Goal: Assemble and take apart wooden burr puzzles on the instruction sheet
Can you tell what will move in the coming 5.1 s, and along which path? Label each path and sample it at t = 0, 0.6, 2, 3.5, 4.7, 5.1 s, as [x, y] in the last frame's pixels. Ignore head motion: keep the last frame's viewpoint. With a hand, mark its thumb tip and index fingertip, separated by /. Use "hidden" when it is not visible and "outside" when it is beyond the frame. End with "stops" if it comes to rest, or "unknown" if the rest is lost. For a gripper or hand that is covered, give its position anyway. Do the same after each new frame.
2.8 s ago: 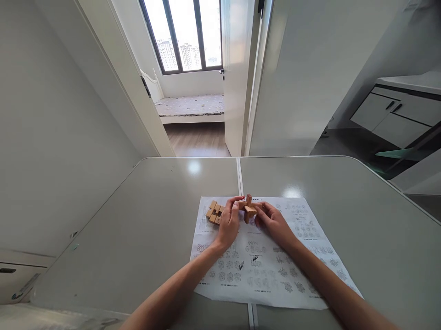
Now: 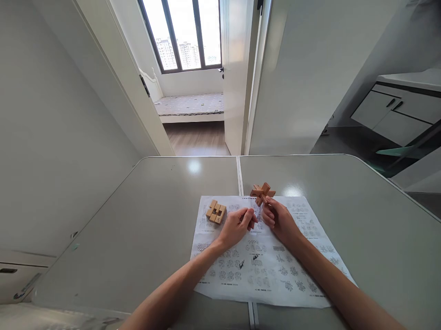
reddish-brown wooden cross puzzle: [263, 193] [287, 192] [291, 194] stops
light notched wooden puzzle piece: [212, 209] [212, 209] [212, 209] [216, 214] [227, 220] [228, 219]
light notched wooden puzzle piece: [216, 212] [216, 212] [216, 212] [222, 214] [233, 220] [234, 220]
light notched wooden puzzle piece: [220, 214] [220, 214] [220, 214] [227, 215] [240, 220] [240, 220]
left hand: [254, 208]/[256, 224] [255, 210]/[257, 225] [257, 215]/[256, 229] [230, 230]/[229, 205] [237, 237]/[238, 209] [235, 234]/[234, 207]
right hand: [266, 197]/[271, 211] [282, 193]/[282, 202] [258, 206]/[258, 215] [255, 207]/[257, 218] [247, 218]/[247, 218] [242, 231]/[239, 213]

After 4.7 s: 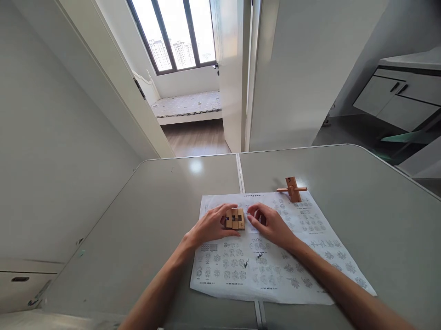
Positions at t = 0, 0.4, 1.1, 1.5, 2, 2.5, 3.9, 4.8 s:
light notched wooden puzzle piece: [229, 219] [230, 218] [228, 217] [223, 207] [214, 200] [220, 207] stops
light notched wooden puzzle piece: [235, 219] [236, 219] [235, 219] [235, 219] [235, 219] [235, 219] [235, 219] [232, 207]
light notched wooden puzzle piece: [241, 219] [242, 218] [243, 218] [244, 215] [245, 215] [245, 214] [249, 210] [248, 210]
left hand: [239, 236]/[239, 207] [237, 233]/[235, 206] [235, 233]/[235, 207] [229, 214]/[227, 199] [208, 188]/[224, 197] [217, 193]/[223, 201] [228, 208]/[228, 204] [238, 218]/[232, 197]
right hand: [249, 216]/[248, 216] [244, 229]/[240, 211] [246, 228]/[241, 211] [246, 225]/[243, 209] [247, 224]/[244, 208] [247, 224]/[244, 206] [247, 221]/[249, 201] [247, 222]/[249, 201]

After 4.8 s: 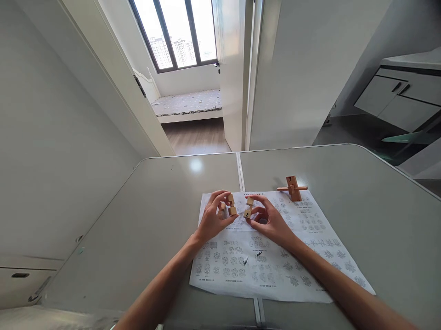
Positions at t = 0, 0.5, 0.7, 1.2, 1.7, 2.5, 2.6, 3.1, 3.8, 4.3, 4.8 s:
light notched wooden puzzle piece: [232, 205] [234, 210] [235, 211] [239, 215] [239, 214] [239, 214] [239, 214] [239, 214] [241, 214] [243, 218] [246, 221]
light notched wooden puzzle piece: [248, 208] [247, 209] [245, 211] [243, 215] [244, 217] [244, 215] [244, 215] [244, 214] stops
left hand: [237, 216]/[232, 195] [239, 220]/[237, 199] [239, 220]/[238, 199] [242, 227]/[242, 207] [243, 223]/[241, 207] [240, 220]/[242, 209] [241, 220]/[242, 209] [242, 220]/[242, 209] [247, 223]/[239, 206] [248, 226]/[242, 208] [248, 228]/[244, 206]
right hand: [246, 220]/[249, 200] [245, 221]/[247, 201] [244, 223]/[245, 203] [241, 226]/[244, 209] [238, 227]/[246, 211] [238, 222]/[248, 210] [237, 223]/[247, 210] [237, 222]/[247, 208] [247, 210]/[245, 207] stops

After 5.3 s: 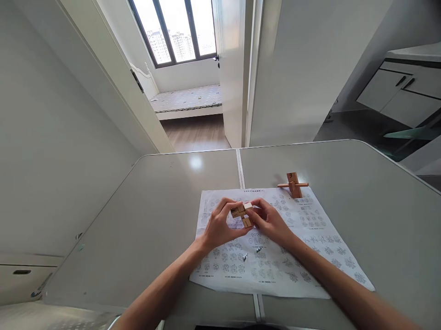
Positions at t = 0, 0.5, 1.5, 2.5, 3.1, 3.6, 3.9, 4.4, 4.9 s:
light notched wooden puzzle piece: [241, 210] [243, 211] [245, 211] [243, 214] [243, 217] [244, 218] [244, 218] [243, 218] [245, 211]
left hand: [250, 226]/[244, 204] [250, 228]/[247, 205] [239, 212]/[244, 204] [241, 214]/[243, 210] [238, 207]/[243, 214] [238, 206]/[244, 215] [238, 205]/[243, 215] [240, 204]/[241, 215] [253, 226]/[249, 206]
right hand: [247, 211]/[247, 211] [248, 211]/[248, 211] [250, 210]/[253, 212] [250, 215]/[251, 218] [247, 211]/[248, 225] stops

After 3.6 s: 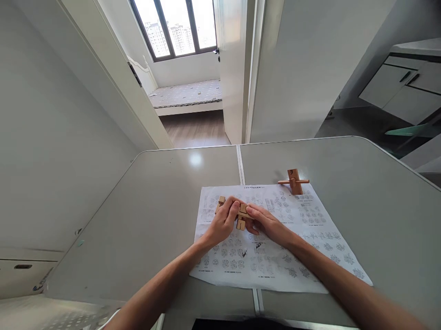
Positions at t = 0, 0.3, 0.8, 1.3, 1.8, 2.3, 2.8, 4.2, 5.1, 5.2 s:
left hand: [238, 202]/[244, 211] [238, 202]/[242, 211] [239, 200]/[241, 212] [253, 222]/[249, 202] [254, 226]/[241, 207] [255, 227]/[240, 208] [254, 234]/[246, 210] [250, 228]/[248, 203] [240, 204]/[245, 209] [240, 204]/[245, 209]

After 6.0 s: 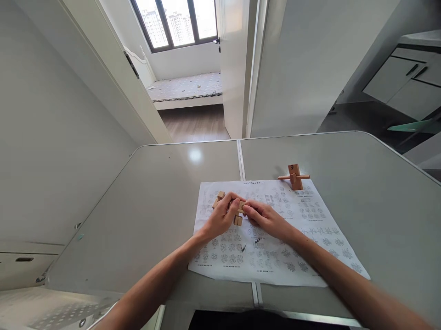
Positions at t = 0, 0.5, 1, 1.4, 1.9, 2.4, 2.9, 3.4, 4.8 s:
light notched wooden puzzle piece: [218, 199] [218, 199] [218, 199] [218, 199] [224, 206] [229, 213] [234, 217] [238, 206] [250, 205]
light notched wooden puzzle piece: [238, 218] [237, 218] [238, 219] [243, 202] [220, 184] [231, 192] [225, 185] [218, 183] [239, 201]
light notched wooden puzzle piece: [241, 206] [241, 205] [241, 209] [238, 204] [221, 189] [230, 196] [225, 188] [219, 186] [238, 195]
left hand: [239, 199]/[243, 205] [238, 199]/[243, 204] [239, 200]/[244, 205] [250, 212]/[249, 201] [229, 194]/[225, 184] [229, 194]/[235, 194] [231, 192]/[228, 185] [226, 187]/[221, 181] [251, 213]/[240, 189]
right hand: [244, 207]/[250, 219] [243, 208]/[245, 218] [244, 207]/[250, 219] [247, 202]/[250, 216] [248, 199]/[246, 214] [242, 208]/[245, 212] [238, 220]/[235, 215] [245, 203]/[243, 198] [248, 201]/[241, 189]

